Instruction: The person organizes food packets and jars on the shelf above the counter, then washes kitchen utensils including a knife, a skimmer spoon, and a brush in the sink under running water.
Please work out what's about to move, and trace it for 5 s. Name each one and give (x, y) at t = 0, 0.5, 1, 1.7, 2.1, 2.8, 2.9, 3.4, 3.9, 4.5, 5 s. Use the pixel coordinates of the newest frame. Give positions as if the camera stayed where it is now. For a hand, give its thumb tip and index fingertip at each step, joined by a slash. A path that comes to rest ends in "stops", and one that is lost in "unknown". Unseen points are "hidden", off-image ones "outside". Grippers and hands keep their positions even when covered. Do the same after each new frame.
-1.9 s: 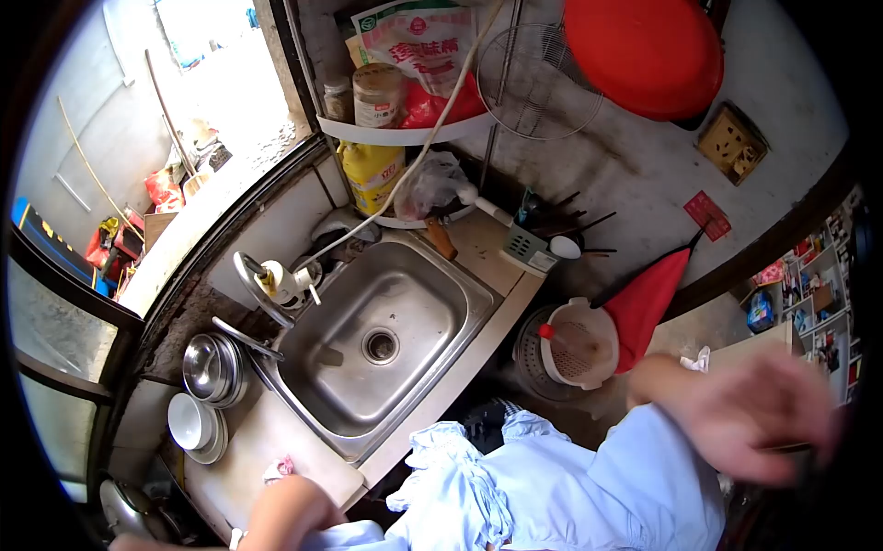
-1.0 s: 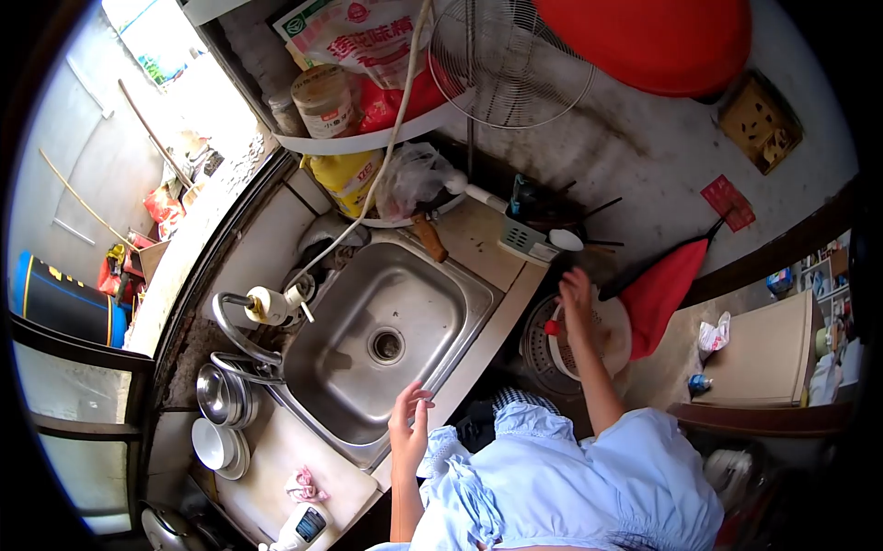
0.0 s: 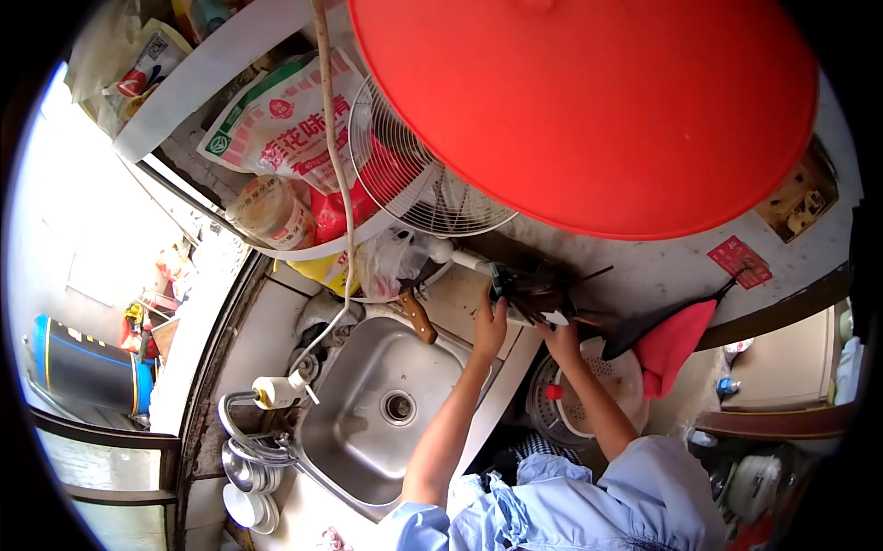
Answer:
utensil caddy with chopsticks and spoons: (530, 302) (492, 378) (468, 386) (421, 456) (425, 451) (425, 454) (426, 454) (425, 458) (390, 486) (399, 484) (439, 446)
white-handled scrub brush: (459, 256) (459, 256) (459, 256) (461, 261) (459, 263) (491, 408) (497, 424) (492, 479) (451, 409) (476, 422) (559, 401)
left hand: (503, 295)/(492, 279) (464, 391)/(453, 371) (442, 402)/(445, 385) (409, 479)/(403, 461) (405, 473)/(404, 458) (387, 471)/(408, 461) (385, 471)/(406, 461) (388, 477)/(406, 467) (380, 514)/(371, 510) (384, 512)/(378, 511) (412, 465)/(417, 451)
right hand: (536, 319)/(540, 305) (515, 385)/(516, 367) (532, 336)/(525, 312) (480, 282)/(483, 265) (470, 281)/(481, 273) (541, 438)/(525, 441) (545, 450)/(530, 451) (547, 492)/(536, 489) (488, 418)/(486, 403) (494, 440)/(493, 436) (579, 426)/(567, 427)

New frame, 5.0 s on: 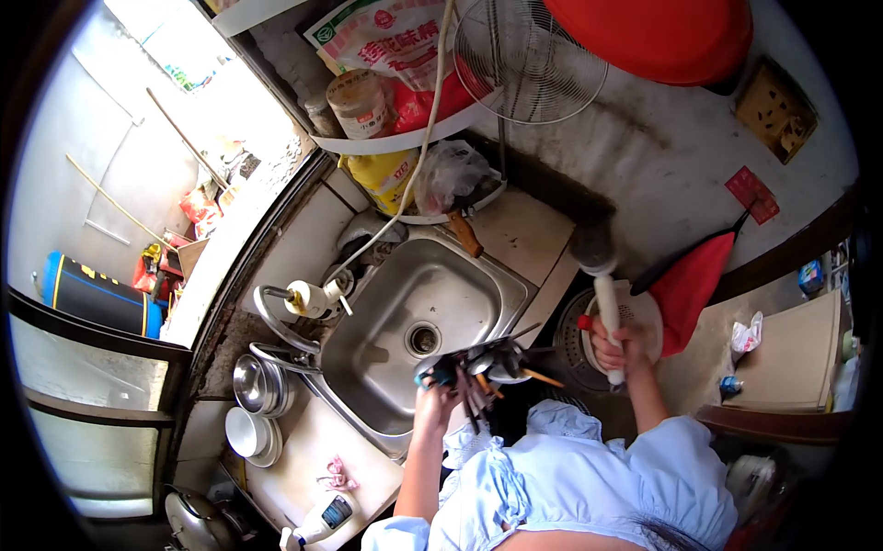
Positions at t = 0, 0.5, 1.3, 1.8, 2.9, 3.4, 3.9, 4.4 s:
utensil caddy with chopsticks and spoons: (472, 364) (554, 236) (542, 212) stops
white-handled scrub brush: (604, 295) (662, 314) (632, 319) (595, 320) (532, 246) (532, 248) (532, 248) (533, 257)
cleaver with wooden handle: (461, 227) (461, 227) (461, 227) (461, 227) (461, 227) (459, 216) (477, 238) (466, 259)
clear plastic bag with red print: (453, 175) (453, 175) (453, 175) (453, 175) (453, 175) (453, 175) (453, 175) (428, 209)
left hand: (445, 377)/(451, 364) (527, 221)/(536, 208) (516, 207)/(508, 197) (477, 232)/(473, 233) (477, 254)/(472, 251) (478, 222)/(473, 225) (493, 278)/(485, 278) (489, 292)/(478, 292)
right hand: (620, 329)/(607, 333) (663, 359)/(651, 355) (639, 359)/(628, 354) (605, 359)/(598, 356) (543, 268)/(548, 248) (546, 277)/(550, 252) (548, 274)/(550, 248) (444, 220)/(444, 194)

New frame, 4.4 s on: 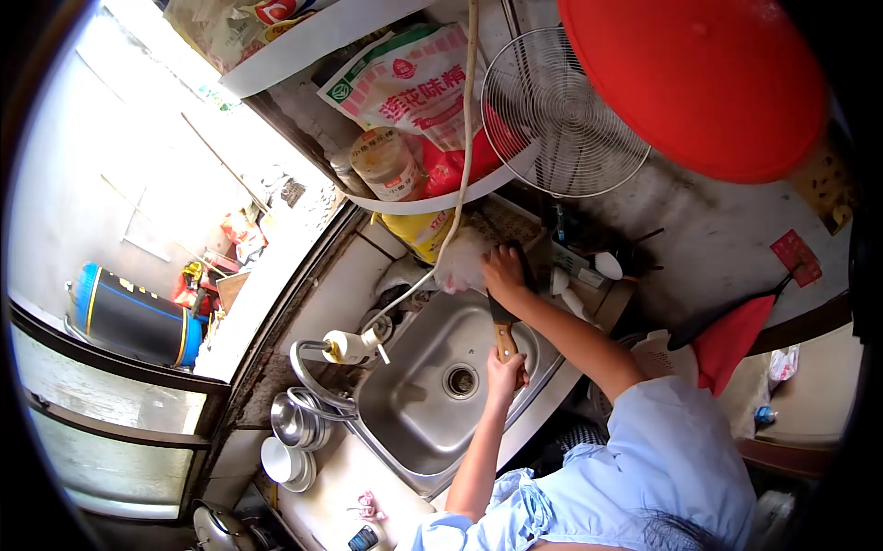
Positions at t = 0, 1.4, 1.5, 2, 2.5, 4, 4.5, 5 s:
white-handled scrub brush: (571, 299) (571, 299) (571, 299) (571, 299) (571, 299) (571, 299) (564, 303) (561, 330)
cleaver with wooden handle: (502, 318) (390, 443) (385, 441) (387, 441) (377, 446) (440, 431) (456, 379) (491, 272)
clear plastic bag with red print: (465, 262) (412, 485) (412, 485) (409, 486) (405, 489) (577, 333) (582, 338) (594, 380)
metal skimmer spoon: hidden (490, 223) (496, 247) (453, 386) (459, 398) (475, 391) stops
left hand: (524, 351)/(513, 350) (433, 496)/(438, 491) (430, 496)/(441, 492) (430, 494)/(434, 488) (429, 496)/(430, 488) (463, 478)/(454, 473) (478, 432)/(466, 426) (515, 325)/(502, 324)
right hand: (482, 273)/(481, 246) (514, 245)/(523, 242) (539, 278)/(549, 273) (490, 390)/(495, 385) (487, 402)/(493, 391) (592, 338)/(598, 315) (584, 341)/(586, 315) (584, 374)/(582, 355)

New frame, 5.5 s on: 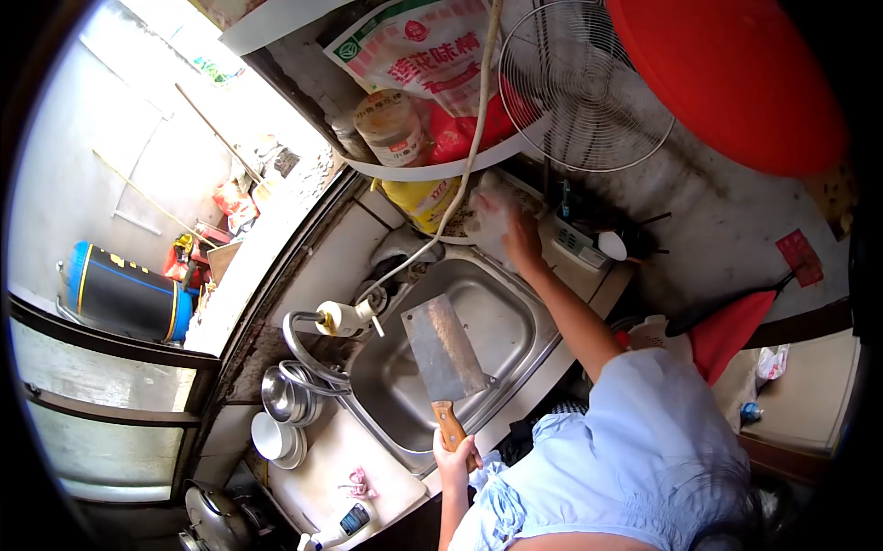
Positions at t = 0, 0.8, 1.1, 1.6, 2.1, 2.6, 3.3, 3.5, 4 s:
white-handled scrub brush: (493, 189) (530, 201) (514, 192) stops
cleaver with wooden handle: (443, 362) (437, 366) (473, 309) (501, 210) (509, 215) (506, 230) (513, 220) stops
clear plastic bag with red print: (494, 220) (486, 210) (551, 305) (584, 353) (587, 364) (569, 367) (562, 373) (545, 379) (518, 389)
left hand: (471, 433)/(457, 428) (469, 435)/(455, 433) (488, 383)/(476, 375) (529, 245)/(522, 249) (535, 250)/(529, 256) (541, 255)/(541, 259) (537, 302)/(549, 297) (520, 370)/(525, 355) (454, 383)/(458, 375)
right hand: (509, 229)/(510, 198) (507, 207)/(502, 190) (565, 327)/(560, 287) (597, 366)/(595, 333) (595, 372)/(597, 340) (578, 380)/(581, 348) (569, 391)/(582, 355) (554, 391)/(566, 353) (566, 388)/(552, 374)

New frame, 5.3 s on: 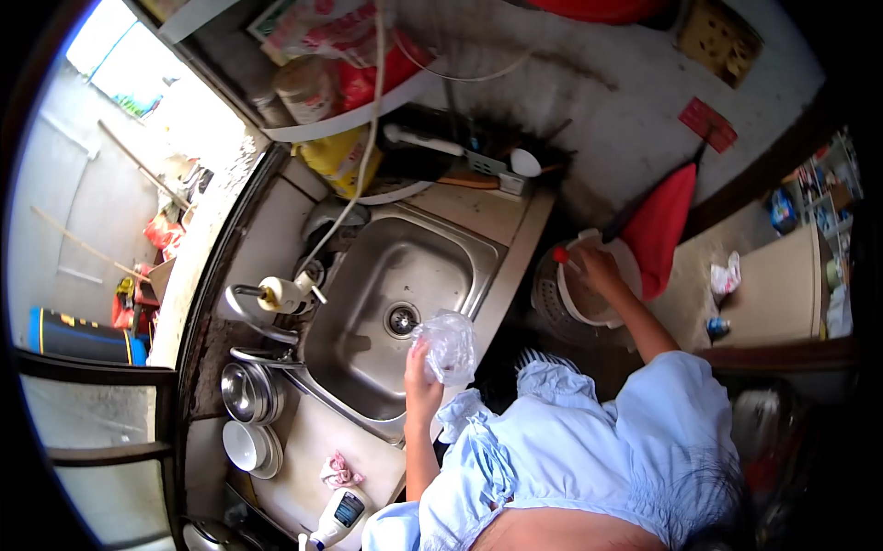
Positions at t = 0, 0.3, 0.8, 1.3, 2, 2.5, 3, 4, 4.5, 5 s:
clear plastic bag with red print: (447, 346) (434, 357) (418, 372) (410, 373) (413, 378) (412, 384) (407, 453) outside outside outside
clear plastic bottle with red cap: (567, 262) (592, 236) (551, 207) (465, 221) (467, 254) (459, 271) (343, 314) outside outside outside
left hand: (441, 371)/(432, 344) (429, 376)/(416, 353) (420, 392)/(402, 370) (419, 398)/(397, 379) (417, 396)/(396, 375) (415, 401)/(391, 381) (421, 461)/(384, 462) outside outside outside
right hand: (589, 281)/(588, 254) (595, 243)/(603, 201) (542, 226)/(557, 184) (474, 243)/(475, 194) (471, 255)/(470, 209) (463, 268)/(458, 222) (335, 273)/(317, 241) outside outside outside

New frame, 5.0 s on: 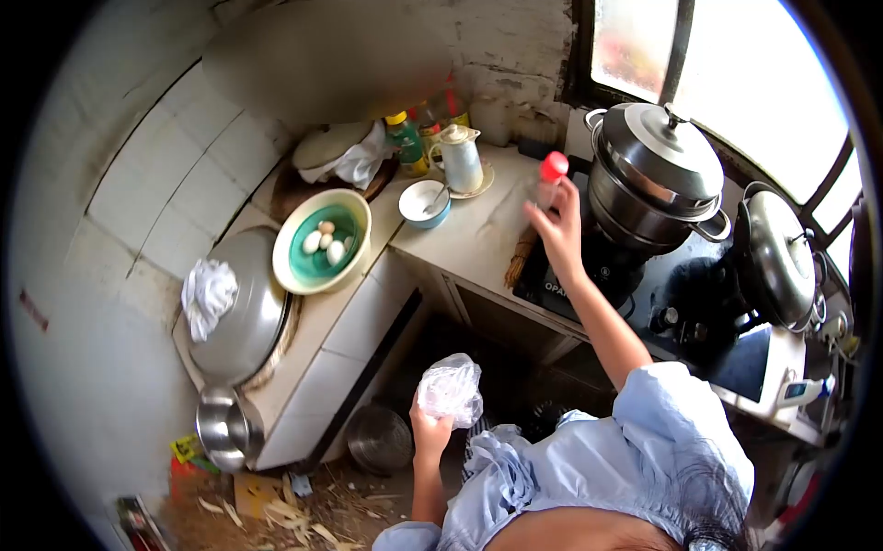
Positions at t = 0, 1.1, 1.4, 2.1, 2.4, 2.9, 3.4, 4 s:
clear plastic bag with red print: (451, 390) (393, 283) (363, 280) (388, 286) (465, 326) (610, 455) (686, 535) (740, 510)
clear plastic bottle with red cap: (545, 190) (507, 128) (507, 128) (507, 128) (507, 128) (507, 128) hidden hidden
left hand: (451, 396)/(445, 377) (387, 295)/(382, 271) (375, 288)/(361, 270) (232, 319)/(251, 285) (258, 271)/(296, 240) (549, 396)/(570, 368) (681, 525)/(695, 517) (783, 443)/(791, 427)
right hand: (526, 204)/(554, 174) (507, 133)/(526, 120) (366, 285)/(355, 258) (389, 264)/(375, 268) (473, 301)/(452, 304) (638, 450)/(633, 432) (691, 542)/(699, 535) (747, 521)/(745, 520)

